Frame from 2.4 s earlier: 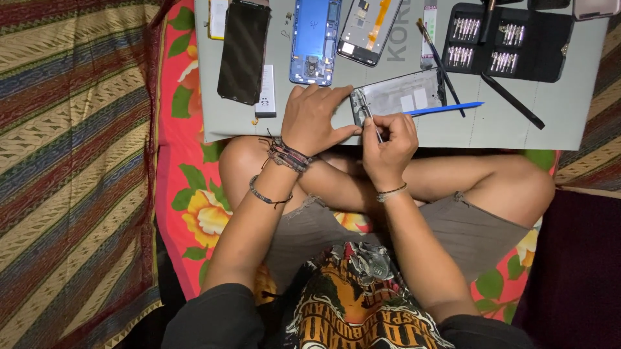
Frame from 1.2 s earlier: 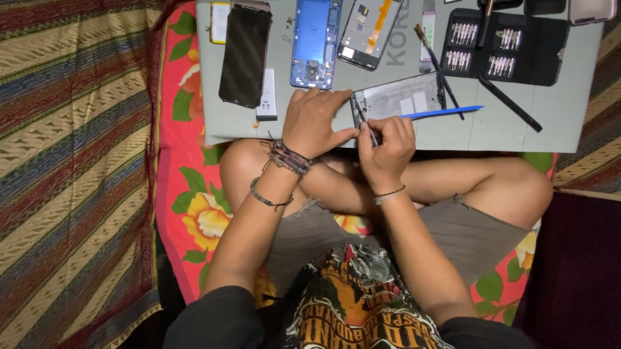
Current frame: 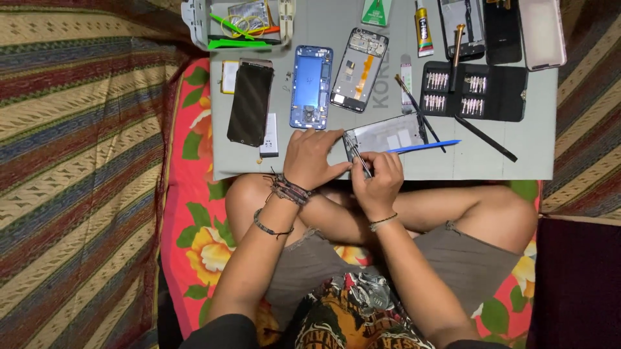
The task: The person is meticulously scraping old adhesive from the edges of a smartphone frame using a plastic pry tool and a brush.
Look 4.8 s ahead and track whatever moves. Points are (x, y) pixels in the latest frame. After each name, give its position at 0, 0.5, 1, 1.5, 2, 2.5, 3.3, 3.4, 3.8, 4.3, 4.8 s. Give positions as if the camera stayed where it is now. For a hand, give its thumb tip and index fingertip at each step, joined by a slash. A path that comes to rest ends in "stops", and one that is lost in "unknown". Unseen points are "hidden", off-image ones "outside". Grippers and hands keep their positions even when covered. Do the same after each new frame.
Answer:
curved metal tweezers: (360, 158) (361, 157) (359, 156) (360, 157) (360, 157) (362, 158) (360, 158) (360, 158) (367, 159) (425, 158) (417, 153)
left hand: (353, 165)/(343, 132) (353, 163)/(343, 131) (354, 164)/(343, 130) (353, 164)/(344, 131) (352, 163)/(344, 131) (354, 164)/(344, 132) (352, 164)/(344, 131) (353, 164)/(343, 132) (353, 165)/(344, 132) (365, 161)/(355, 122) (362, 164)/(339, 125)
right hand: (356, 157)/(361, 159) (357, 155)/(362, 157) (356, 154)/(361, 157) (355, 155)/(360, 158) (356, 155)/(361, 158) (357, 155)/(362, 157) (356, 155)/(361, 159) (357, 155)/(362, 159) (362, 154)/(367, 158) (422, 154)/(428, 157) (412, 147)/(417, 150)

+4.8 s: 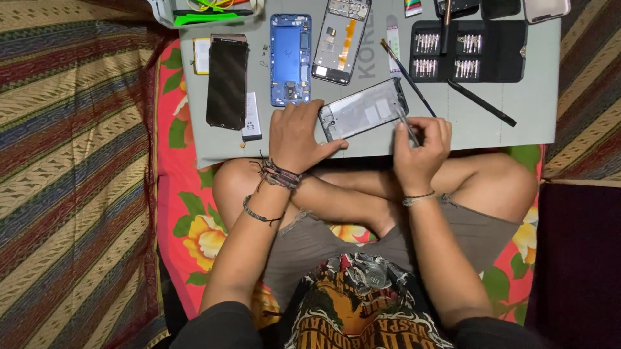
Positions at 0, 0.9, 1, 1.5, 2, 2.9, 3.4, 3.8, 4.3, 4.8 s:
curved metal tweezers: (408, 127) (387, 116) (389, 114) (391, 103) (359, 126) (416, 110) (403, 131) (379, 143) (378, 149) (373, 148)
left hand: (350, 144)/(322, 103) (348, 146)/(330, 102) (347, 147)/(329, 102) (354, 140)/(331, 102) (334, 115)/(333, 111) (328, 143)/(311, 131) (318, 117)/(314, 118) (332, 127)/(330, 109) (334, 137)/(338, 130) (346, 140)/(348, 136)
right hand: (402, 121)/(407, 124) (384, 115)/(389, 119) (388, 114)/(390, 118) (388, 108)/(394, 107) (362, 136)/(367, 130) (413, 114)/(418, 111) (401, 132)/(401, 125) (381, 148)/(379, 142) (388, 153)/(383, 147) (380, 153)/(377, 148)

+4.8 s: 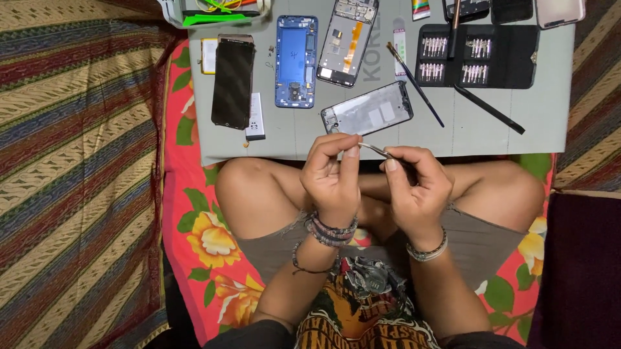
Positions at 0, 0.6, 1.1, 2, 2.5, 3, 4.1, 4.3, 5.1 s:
curved metal tweezers: (382, 152) (414, 89) (389, 39) (388, 45) stops
thin dark blue paintbrush: (415, 84) (415, 84) hidden hidden (413, 63) (395, 145) (370, 133) (378, 134) (367, 141)
left hand: (356, 143)/(358, 140) (340, 124)/(333, 105) (342, 135)/(338, 118) (347, 138)/(344, 125) (358, 146)/(334, 97) (356, 152)/(328, 101) (349, 145)/(327, 118) stops
right hand: (390, 158)/(386, 152) (431, 110)/(417, 105) (385, 59)/(385, 40) (400, 72)/(401, 58) (409, 66)/(407, 50) (385, 136)/(390, 117) (344, 121)/(341, 119) (352, 116)/(348, 116) (344, 128)/(339, 125)

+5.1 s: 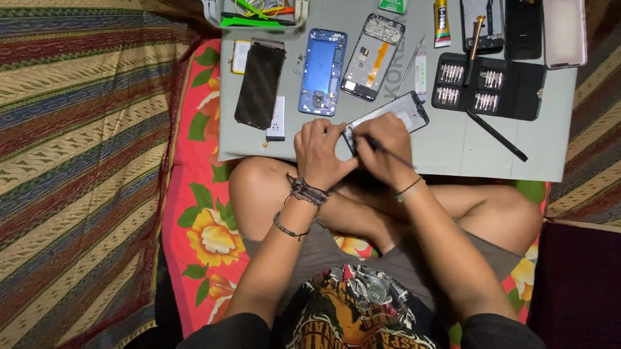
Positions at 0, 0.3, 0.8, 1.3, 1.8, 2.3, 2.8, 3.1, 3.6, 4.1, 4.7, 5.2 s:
grey phone frame with white stickers: (385, 123) (384, 123) (384, 123) (384, 124) (385, 122) (384, 123) (379, 119) (372, 119) (369, 124) (366, 125) (340, 113) (322, 113)
thin dark blue paintbrush: (383, 148) (381, 148) (391, 145) (396, 154) (389, 148) (380, 155) (376, 133) (368, 119) (389, 114) (409, 96) (400, 131) (413, 114)
small flat white and pink packet: (420, 74) (420, 74) (420, 74) (420, 74) (420, 74) (420, 74) (420, 74) (420, 74) (420, 74) (420, 74) (420, 74) (415, 100)
left hand: (363, 155)/(343, 127) (364, 152)/(342, 127) (367, 156)/(343, 127) (368, 158)/(346, 123) (363, 152)/(345, 123) (351, 148)/(345, 123) (366, 153)/(345, 118) (348, 142)/(334, 118) (346, 129)/(346, 129) (348, 103)/(364, 98) (310, 96)/(327, 87) (291, 97)/(304, 87)
right hand: (358, 137)/(355, 132) (358, 137)/(355, 132) (362, 133)/(360, 130) (374, 141)/(369, 139) (365, 131)/(361, 126) (357, 135)/(353, 132) (381, 126)/(370, 117) (367, 120)/(359, 103) (375, 117)/(371, 108) (385, 114)/(382, 112) (394, 139)/(388, 118) (410, 125)/(411, 113)

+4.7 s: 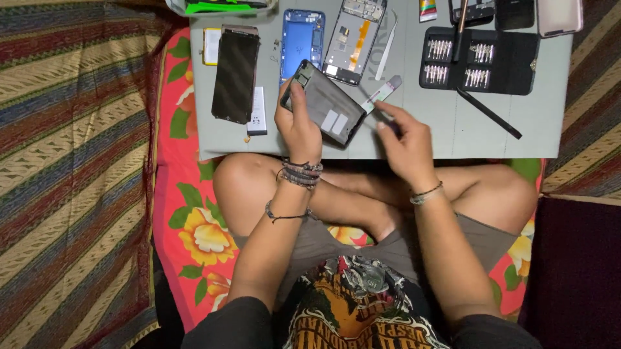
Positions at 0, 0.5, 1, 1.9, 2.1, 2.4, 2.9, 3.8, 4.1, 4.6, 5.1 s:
grey phone frame with white stickers: (325, 105) (305, 106) (315, 113) (362, 154) (358, 156) (358, 157) (345, 139) (339, 136) (335, 138) (341, 143) (353, 97)
thin dark blue paintbrush: (390, 119) (404, 101) (407, 116) (427, 179) (437, 189) (444, 191) (489, 186) (381, 149) (371, 151) (375, 156) (408, 148)
small flat white and pink packet: (382, 93) (401, 92) stops
left hand: (290, 88)/(309, 77) (271, 90)/(285, 79) (282, 94)/(298, 86) (344, 127)/(362, 125) (335, 121)/(338, 88) (329, 124)/(331, 89) (303, 115)/(303, 84) (315, 107)/(321, 84) (310, 111)/(313, 85) (314, 104)/(324, 71) (299, 33)/(362, 5)
right hand: (384, 128)/(377, 106) (400, 112)/(402, 99) (402, 123)/(405, 107) (388, 143)/(382, 128) (398, 151)/(388, 146) (400, 152)/(390, 147) (460, 151)/(434, 149) (359, 132)/(355, 115) (351, 131)/(348, 120) (354, 131)/(348, 123) (384, 114)/(376, 103)

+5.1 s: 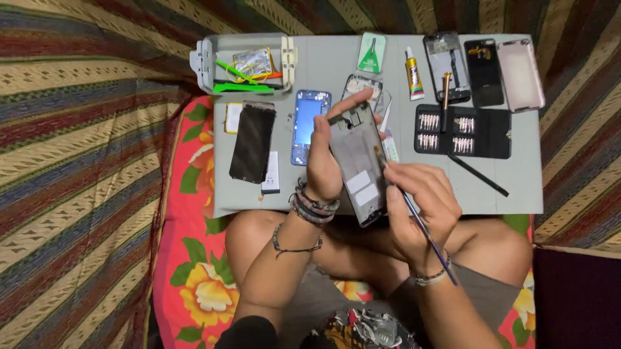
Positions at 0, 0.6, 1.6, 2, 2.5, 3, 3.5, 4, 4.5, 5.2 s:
grey phone frame with white stickers: (361, 165) (340, 173) (352, 186) (347, 187) (349, 189) (357, 194) (347, 189) (349, 190) (328, 177) (324, 177)
thin dark blue paintbrush: (414, 213) (413, 221) (413, 201) (410, 217) (417, 221) (434, 208) (430, 220) (417, 212) (422, 215) (412, 228)
left hand: (316, 114)/(367, 91) (285, 149)/(340, 109) (312, 174)/(358, 132) (299, 161)/(347, 128) (299, 153)/(349, 127) (306, 145)/(362, 130) (292, 140)/(347, 124) (301, 144)/(348, 128) (273, 144)/(319, 117) (258, 158)/(302, 125)
right hand: (391, 183)/(383, 173) (380, 194)/(378, 181) (385, 177)/(390, 156) (378, 187)/(377, 177) (381, 192)/(379, 181) (403, 184)/(407, 165) (386, 191)/(385, 178) (376, 190)/(370, 181) (396, 193)/(369, 181) (383, 204)/(366, 198)

